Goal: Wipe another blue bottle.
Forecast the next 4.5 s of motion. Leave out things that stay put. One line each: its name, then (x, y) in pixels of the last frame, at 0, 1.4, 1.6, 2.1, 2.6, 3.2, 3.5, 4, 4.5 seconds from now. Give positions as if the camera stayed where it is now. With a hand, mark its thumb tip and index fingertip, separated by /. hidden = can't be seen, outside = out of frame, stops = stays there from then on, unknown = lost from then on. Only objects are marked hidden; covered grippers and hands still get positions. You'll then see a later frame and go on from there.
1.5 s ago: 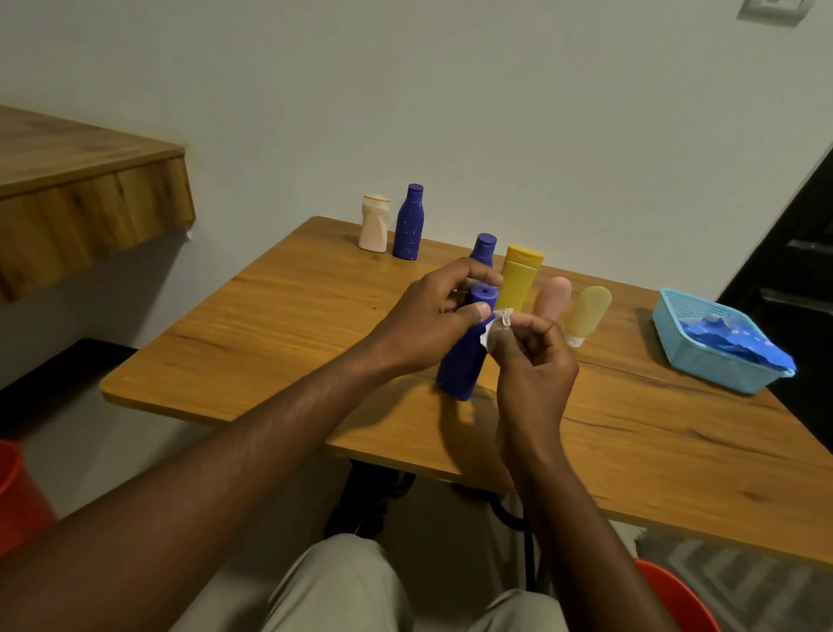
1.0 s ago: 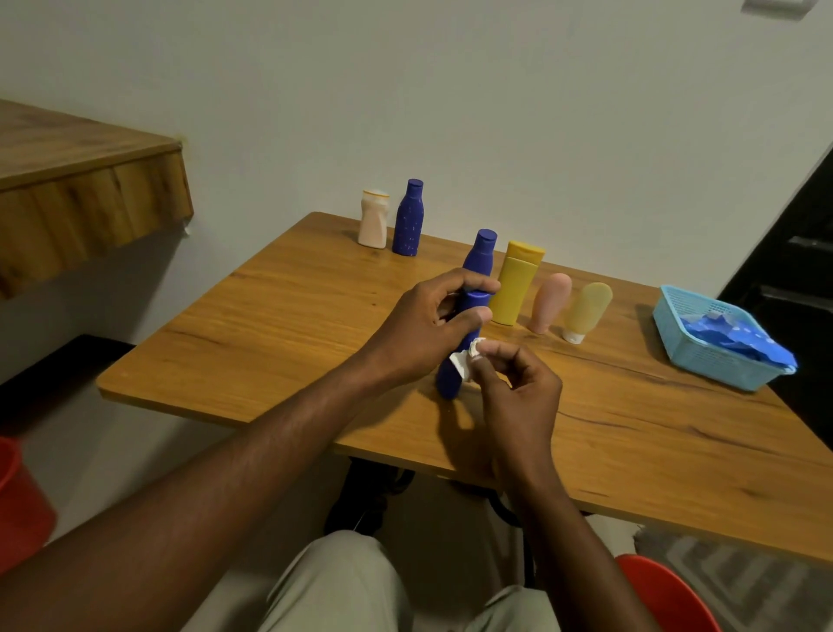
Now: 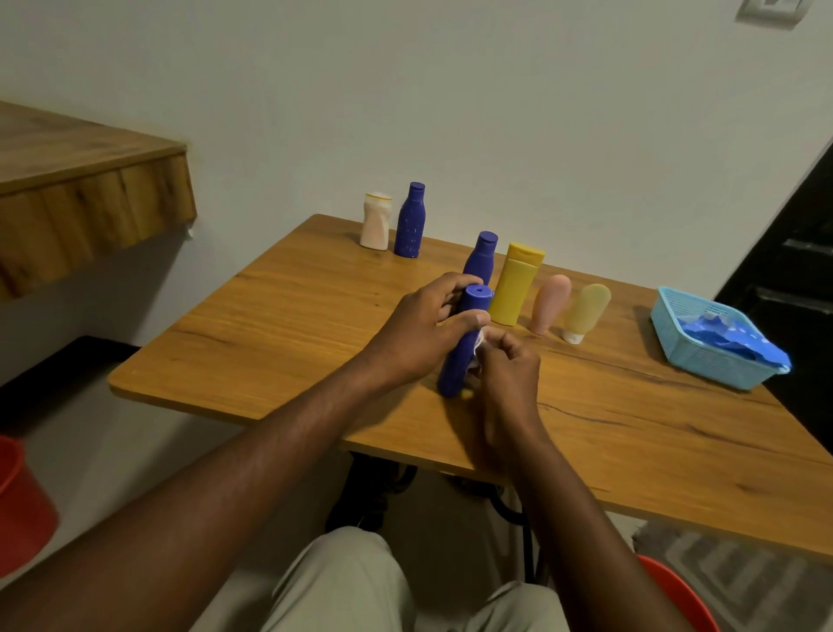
white wipe: (479, 343) (480, 336) (481, 333) (473, 361) (484, 329) (497, 292) (473, 356) (444, 377) (432, 366)
left hand: (483, 312)/(480, 276) (482, 314)/(478, 279) (482, 315)/(478, 282) (483, 315)/(478, 282) (481, 314)/(478, 282) (486, 312)/(487, 281) (476, 308)/(482, 280) (464, 304)/(483, 275) (480, 292)/(484, 277)
right hand: (483, 339)/(467, 332) (486, 337)/(448, 368) (480, 335)/(449, 324) (461, 360)/(430, 386) (482, 329)/(438, 369) (519, 305)/(480, 288) (490, 357)/(456, 362) (457, 378)/(459, 375) (442, 372)/(440, 367)

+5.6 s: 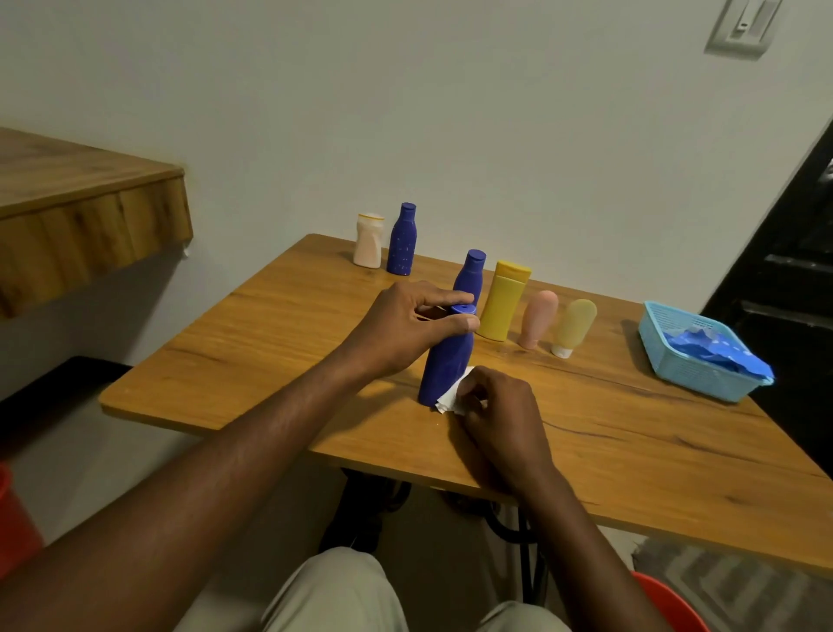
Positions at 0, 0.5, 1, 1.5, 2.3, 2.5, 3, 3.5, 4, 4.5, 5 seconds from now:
white wipe: (453, 395) (417, 406) (431, 405) (445, 391) (410, 400) (417, 404) (415, 385) (447, 351) (474, 330) (463, 311) (466, 311)
right hand: (460, 407)/(456, 400) (430, 414)/(425, 412) (445, 415)/(440, 403) (457, 395)/(451, 384) (413, 420)/(411, 395) (417, 417)/(420, 389) (432, 414)/(427, 377) (454, 355)/(460, 344) (483, 328)/(488, 300) (466, 325)/(462, 285) (467, 324)/(464, 276)

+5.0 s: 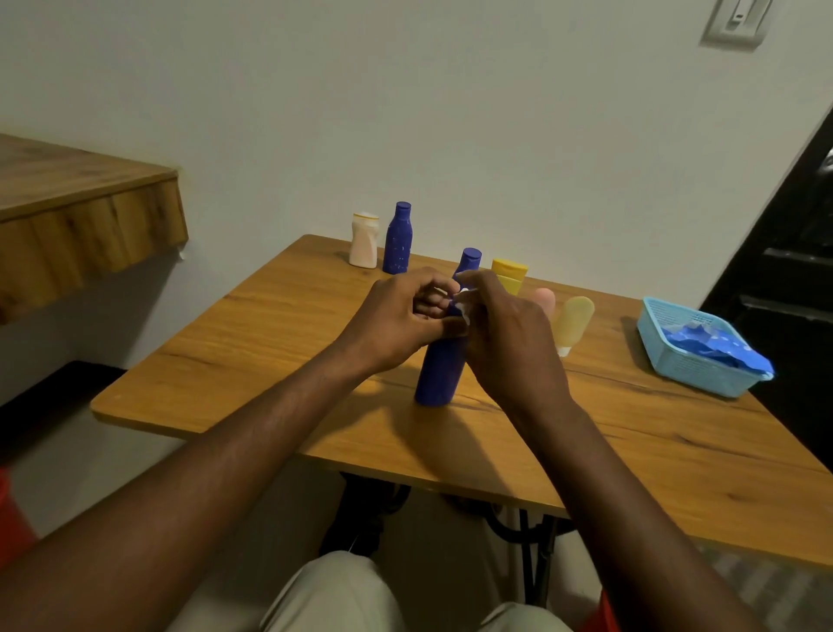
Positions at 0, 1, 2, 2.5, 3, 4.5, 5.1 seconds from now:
blue bottle: (442, 358) (445, 359) (442, 358) (453, 359) (451, 361) (420, 283) (424, 279)
white wipe: (462, 310) (472, 338) (473, 328) (479, 339) (477, 329) (462, 260) (480, 274)
left hand: (457, 325)/(456, 287) (466, 326)/(453, 298) (463, 325)/(455, 300) (456, 317)/(461, 287) (469, 322)/(469, 294) (428, 251)/(424, 198) (431, 251)/(427, 211)
right hand: (463, 323)/(459, 275) (484, 325)/(496, 289) (455, 344)/(495, 290) (481, 354)/(496, 314) (466, 331)/(481, 295) (452, 249)/(437, 227) (448, 244)/(436, 233)

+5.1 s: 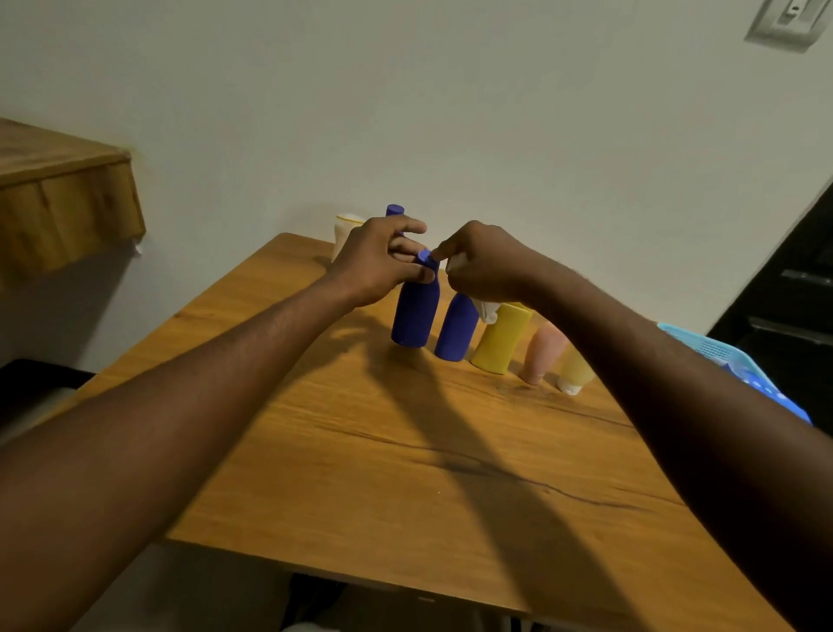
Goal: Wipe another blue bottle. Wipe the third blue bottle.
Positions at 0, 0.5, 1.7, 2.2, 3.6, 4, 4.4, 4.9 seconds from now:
blue bottle: (394, 212) (394, 212) (394, 212) (382, 233) hidden hidden hidden outside
white wipe: (485, 310) (488, 317) (418, 203) (420, 217) (529, 291) (541, 383) (509, 428) (502, 418)
left hand: (427, 277)/(423, 227) (425, 280)/(422, 232) (388, 197)/(385, 173) (399, 224)/(397, 205) (472, 299)/(471, 267) (508, 385)/(503, 343) (517, 389)/(511, 355) (523, 371)/(508, 365)
right hand: (448, 273)/(434, 255) (451, 284)/(431, 261) (412, 172)/(414, 159) (415, 202)/(418, 184) (549, 275)/(546, 257) (538, 382)/(536, 365) (521, 422)/(511, 406) (517, 405)/(518, 396)

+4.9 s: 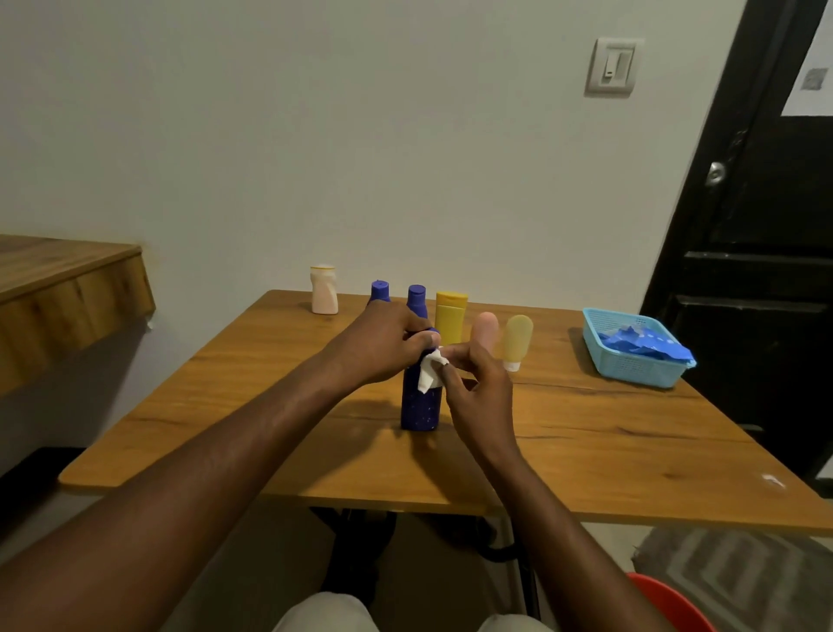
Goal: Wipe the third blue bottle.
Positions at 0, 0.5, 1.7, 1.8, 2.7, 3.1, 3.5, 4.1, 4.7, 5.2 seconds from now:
white wipe: (431, 369) (440, 421) (418, 372) (413, 376) (398, 425) (398, 418) (403, 411) (421, 429) (442, 422) (436, 427)
right hand: (439, 357)/(439, 352) (449, 409)/(441, 409) (429, 379)/(422, 361) (424, 392)/(415, 366) (405, 450)/(395, 424) (402, 453)/(398, 414) (420, 457)/(401, 425) (427, 440)/(415, 425) (444, 436)/(435, 423) (441, 436)/(434, 419)

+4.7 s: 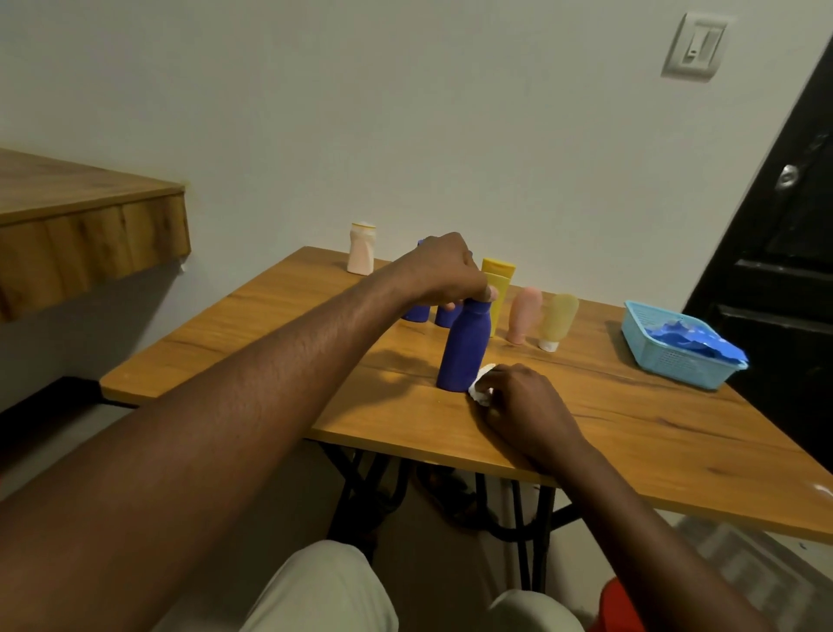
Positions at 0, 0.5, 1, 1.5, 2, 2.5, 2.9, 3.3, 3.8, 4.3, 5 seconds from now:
blue bottle: (465, 344) (464, 345) (465, 337) (464, 345) (465, 338) (464, 330) (464, 336) (462, 334) (456, 333) stops
white wipe: (480, 386) (474, 390) (431, 382) (488, 316) (489, 335) (471, 350) (483, 334) (486, 295) (462, 359) (443, 327) (439, 366)
left hand: (490, 290)/(472, 293) (490, 293)/(476, 297) (489, 293)/(472, 300) (484, 293)/(474, 299) (474, 286)/(478, 298) (482, 285)/(482, 297) (482, 289)/(487, 286) (484, 288)/(488, 281) (467, 285)/(483, 275) (481, 295)/(486, 277) (478, 296)/(483, 275)
right hand: (481, 399)/(472, 385) (479, 399)/(472, 381) (444, 406)/(434, 376) (496, 323)/(495, 303) (489, 348)/(493, 318) (449, 365)/(482, 319) (450, 362)/(465, 319) (445, 353)/(481, 287) (442, 382)/(453, 353) (437, 363)/(448, 333) (431, 384)/(426, 374)

